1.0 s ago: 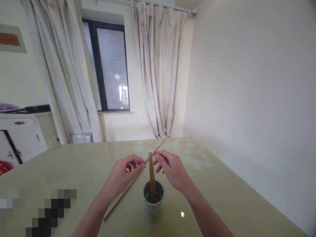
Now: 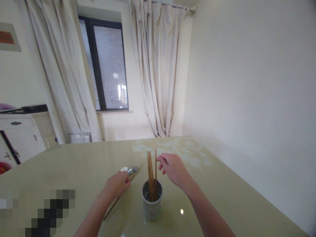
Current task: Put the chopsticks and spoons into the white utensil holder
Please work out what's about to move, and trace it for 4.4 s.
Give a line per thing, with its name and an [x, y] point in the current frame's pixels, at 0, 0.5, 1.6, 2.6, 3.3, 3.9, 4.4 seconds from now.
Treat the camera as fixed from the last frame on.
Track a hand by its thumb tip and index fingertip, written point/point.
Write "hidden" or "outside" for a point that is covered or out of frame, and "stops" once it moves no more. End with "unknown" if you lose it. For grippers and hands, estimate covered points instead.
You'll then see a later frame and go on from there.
wooden chopstick: [126, 186] [130, 166] [162, 159] hidden hidden hidden hidden
wooden chopstick: hidden [125, 184] hidden [146, 162] [156, 170] [154, 174] hidden
slim metal spoon: [130, 172] hidden hidden hidden [128, 172] [129, 169] [152, 168]
left hand: [126, 181]/[126, 183] [133, 160]/[132, 164] [127, 177]/[127, 179] [145, 164]/[144, 165] [124, 178]/[126, 180] [132, 164]/[131, 169] [134, 171]/[134, 175]
right hand: [159, 158]/[158, 168] [153, 162]/[153, 164] [167, 145]/[162, 147] [152, 155]/[148, 154] [158, 158]/[158, 166] [157, 156]/[156, 164] [158, 153]/[157, 158]

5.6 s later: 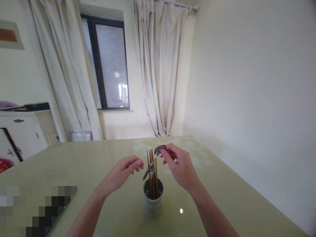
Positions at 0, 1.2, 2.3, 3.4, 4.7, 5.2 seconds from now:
white utensil holder: [153, 199] [153, 199] [153, 199] [155, 198] [185, 174] [185, 173]
large metal spoon: [154, 162] [151, 176] [191, 161] stops
white ceramic spoon: hidden [130, 169] [183, 164] stops
left hand: [141, 163]/[141, 170] [136, 160]/[132, 163] [146, 159]/[147, 159] [149, 196]/[149, 186] [154, 197]/[151, 206] [154, 213]/[156, 212]
right hand: [161, 151]/[159, 155] [149, 162]/[149, 161] [160, 161]/[159, 164] [151, 217]/[155, 184] [181, 179]/[193, 166] [144, 227]/[145, 201]

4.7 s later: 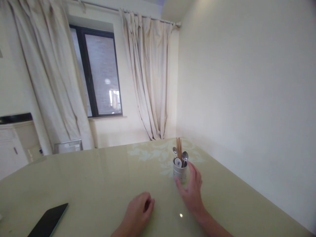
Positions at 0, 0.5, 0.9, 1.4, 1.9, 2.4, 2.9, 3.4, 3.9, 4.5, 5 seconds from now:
white utensil holder: [180, 172] [180, 172] [180, 172] [180, 172] [180, 172] [179, 171] [168, 183] [152, 204] [149, 204] stops
bundle of wooden chopsticks: [179, 151] [179, 151] [179, 151] [179, 151] [179, 151] [179, 151] [179, 151] [179, 151] [150, 179] [149, 180] [149, 181]
left hand: [152, 199]/[150, 208] [153, 216]/[155, 216] [150, 215]/[152, 216] [151, 215]/[152, 217] [156, 215]/[153, 222] [159, 213]/[151, 224] [160, 212]/[156, 221] [150, 156]/[143, 148] [155, 163]/[155, 163] [154, 164]/[152, 169] [155, 165]/[153, 170]
right hand: [176, 178]/[186, 164] [144, 230]/[143, 205] [142, 228]/[145, 206] [143, 226]/[145, 207] [159, 206]/[159, 182] [181, 166]/[191, 156] [164, 185]/[171, 165] [150, 220]/[154, 181] [157, 220]/[163, 172] [148, 158]/[146, 158] [148, 159]/[148, 160]

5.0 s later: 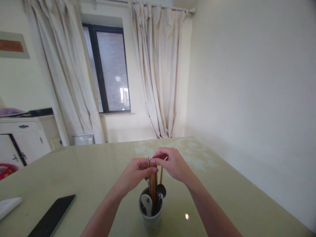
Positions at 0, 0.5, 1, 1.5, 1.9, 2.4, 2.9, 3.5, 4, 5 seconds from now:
slim metal spoon: [143, 183] [143, 183] [143, 183] [143, 183] [143, 183] [143, 183] [143, 183] [146, 184] [146, 181] [156, 171]
bundle of wooden chopsticks: [154, 183] [154, 184] [153, 182] [142, 172] [125, 155] [125, 162] [126, 163] [127, 181] [127, 185] [129, 185]
left hand: [159, 168]/[157, 173] [159, 171]/[159, 175] [158, 165]/[159, 174] [138, 149]/[141, 155] [112, 139]/[112, 139] [117, 147]/[123, 154] [132, 163]/[126, 169] [128, 185]/[126, 179] [127, 177]/[126, 179] [132, 182]/[131, 179]
right hand: [152, 160]/[152, 161] [151, 163]/[150, 163] [149, 160]/[149, 158] [144, 163]/[143, 156] [142, 168]/[144, 175] [158, 157]/[147, 149] [145, 162]/[142, 162] [143, 176]/[143, 177] [145, 169]/[145, 171] [161, 144]/[162, 148]

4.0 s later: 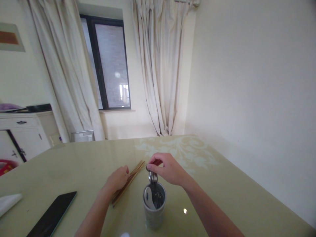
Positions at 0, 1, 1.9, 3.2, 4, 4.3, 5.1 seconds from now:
slim metal spoon: [151, 179] [161, 169] [126, 168] hidden [127, 175] stops
large metal spoon: [154, 184] [154, 184] [153, 183] [146, 157] [132, 172] stops
left hand: [128, 174]/[127, 176] [133, 179]/[132, 176] [128, 167]/[130, 171] [147, 157]/[149, 156] [127, 170]/[129, 172] [127, 169]/[129, 173] [149, 174]/[152, 182]
right hand: [148, 167]/[148, 169] [165, 141]/[165, 145] [148, 173]/[149, 169] [155, 148]/[154, 150] [150, 188]/[149, 187] [151, 185]/[149, 187] [148, 184]/[148, 185]

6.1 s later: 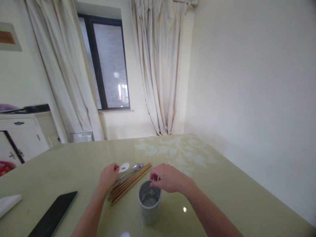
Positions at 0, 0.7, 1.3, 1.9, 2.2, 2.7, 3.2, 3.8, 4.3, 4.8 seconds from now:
white utensil holder: [150, 203] [159, 186] [158, 184] [158, 184] [159, 185] [158, 185] [158, 189] stops
white ceramic spoon: [121, 169] [128, 168] [125, 171] [125, 171] [125, 171] [125, 171] [125, 171] hidden hidden hidden
wooden chopstick: hidden hidden hidden hidden hidden hidden hidden [150, 149] [171, 145] [165, 158]
left hand: [117, 168]/[119, 170] [125, 163]/[127, 164] [143, 178]/[141, 187] [140, 182]/[140, 181] [138, 181]/[140, 179] [138, 181]/[139, 180] [138, 179]/[140, 181] [150, 148]/[149, 147] [146, 163]/[149, 165] [137, 175]/[138, 176]
right hand: [152, 187]/[152, 184] [165, 169]/[167, 174] [173, 178]/[176, 186] [171, 199]/[164, 179] [165, 207]/[163, 172] [160, 207]/[159, 181] [161, 211]/[160, 182] [163, 142]/[158, 142] [178, 131]/[176, 135] [166, 141]/[166, 145]

